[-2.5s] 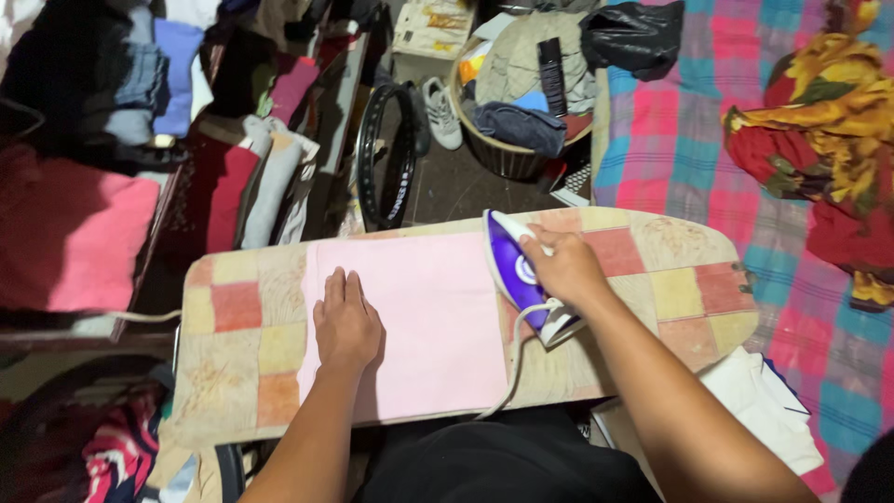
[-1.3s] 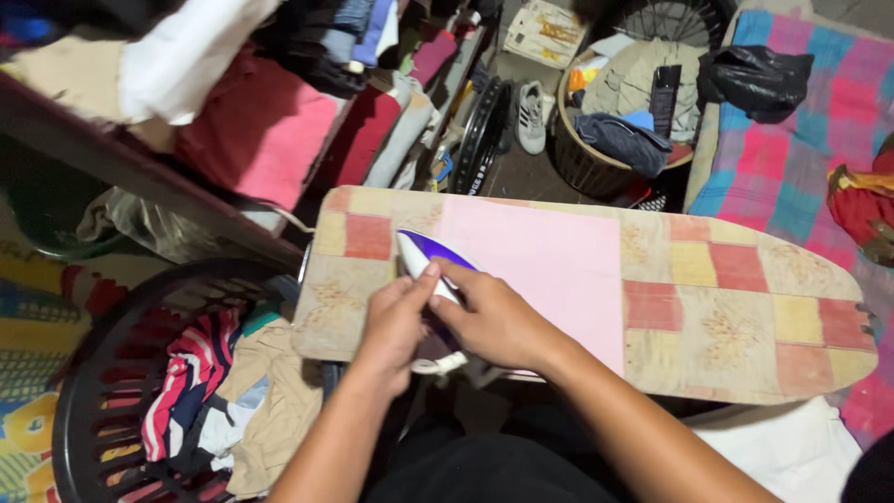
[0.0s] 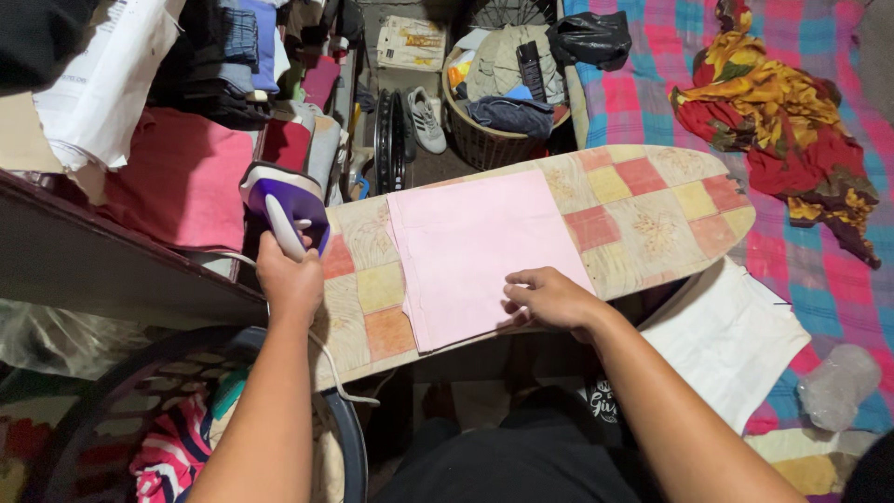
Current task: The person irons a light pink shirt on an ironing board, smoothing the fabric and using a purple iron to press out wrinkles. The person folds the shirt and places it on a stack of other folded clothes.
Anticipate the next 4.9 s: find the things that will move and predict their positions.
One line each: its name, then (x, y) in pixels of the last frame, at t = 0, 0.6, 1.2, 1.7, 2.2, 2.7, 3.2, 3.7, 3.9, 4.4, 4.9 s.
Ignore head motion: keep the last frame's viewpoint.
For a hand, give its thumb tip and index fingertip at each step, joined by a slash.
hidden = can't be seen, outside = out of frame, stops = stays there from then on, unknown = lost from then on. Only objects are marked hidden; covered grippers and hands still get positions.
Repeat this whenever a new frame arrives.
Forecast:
purple and white iron: (286, 212) (274, 229) stops
light pink shirt: (482, 257) (482, 257) (482, 257) (482, 257) (500, 272) (510, 297) (588, 287) (813, 361) (829, 404) (758, 414) (796, 341)
left hand: (314, 252)/(298, 234) (321, 271)/(276, 264) (516, 202)/(511, 196) (519, 196)/(520, 184) (524, 194)/(520, 192) (539, 196)/(546, 192) (596, 169)/(598, 173) (765, 224)/(768, 228) (778, 274)/(783, 277) (740, 297)/(741, 301) (764, 265)/(763, 271)
right hand: (508, 291)/(506, 283) (546, 264)/(565, 246) (553, 285)/(567, 257) (556, 297)/(566, 280) (558, 305)/(573, 293) (586, 320)/(592, 314) (682, 335)/(688, 332) outside outside (861, 490)/(851, 487) (872, 410)/(866, 411)

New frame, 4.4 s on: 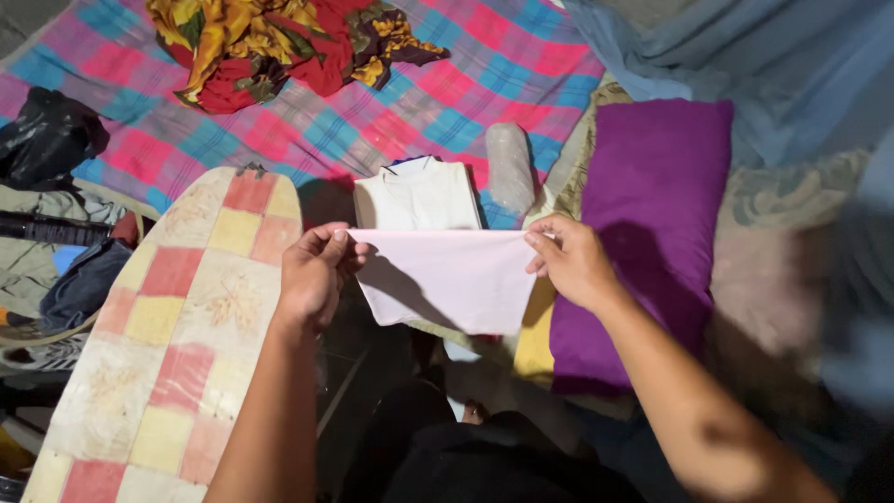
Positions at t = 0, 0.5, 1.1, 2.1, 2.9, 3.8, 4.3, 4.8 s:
light pink shirt: (447, 277) (424, 177) (437, 235) stops
left hand: (340, 232)/(348, 228) (339, 171)/(347, 172) (384, 279)/(384, 281) (326, 357)/(331, 353) outside outside outside outside
right hand: (530, 237)/(529, 237) (495, 164)/(497, 165) (501, 258)/(503, 259) (417, 335)/(417, 327) outside outside outside outside

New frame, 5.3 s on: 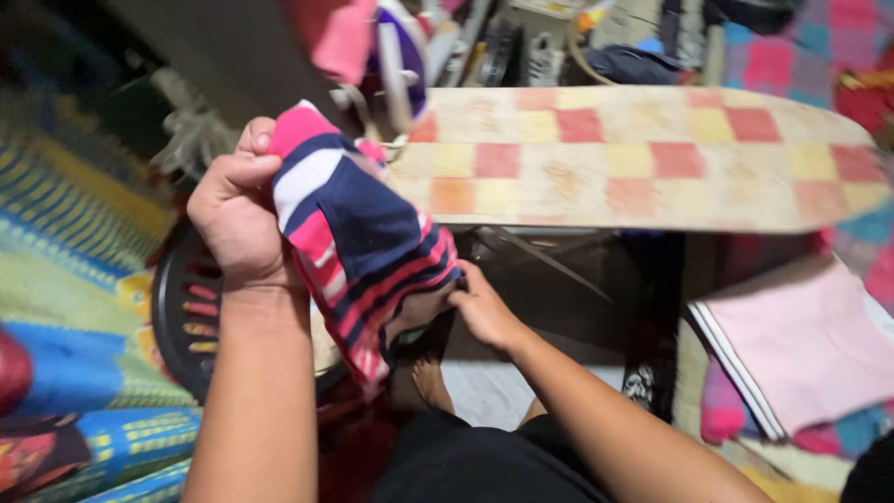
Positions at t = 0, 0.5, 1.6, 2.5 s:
pink, navy and white striped garment: (356, 245) (493, 261) (499, 317) (509, 322)
left hand: (260, 161)/(257, 149) (362, 212)/(381, 205) (508, 290)/(516, 260) (519, 279)/(515, 269)
right hand: (442, 292)/(445, 254) (617, 260)/(625, 236) (550, 285)/(549, 267) (538, 323)/(536, 298)

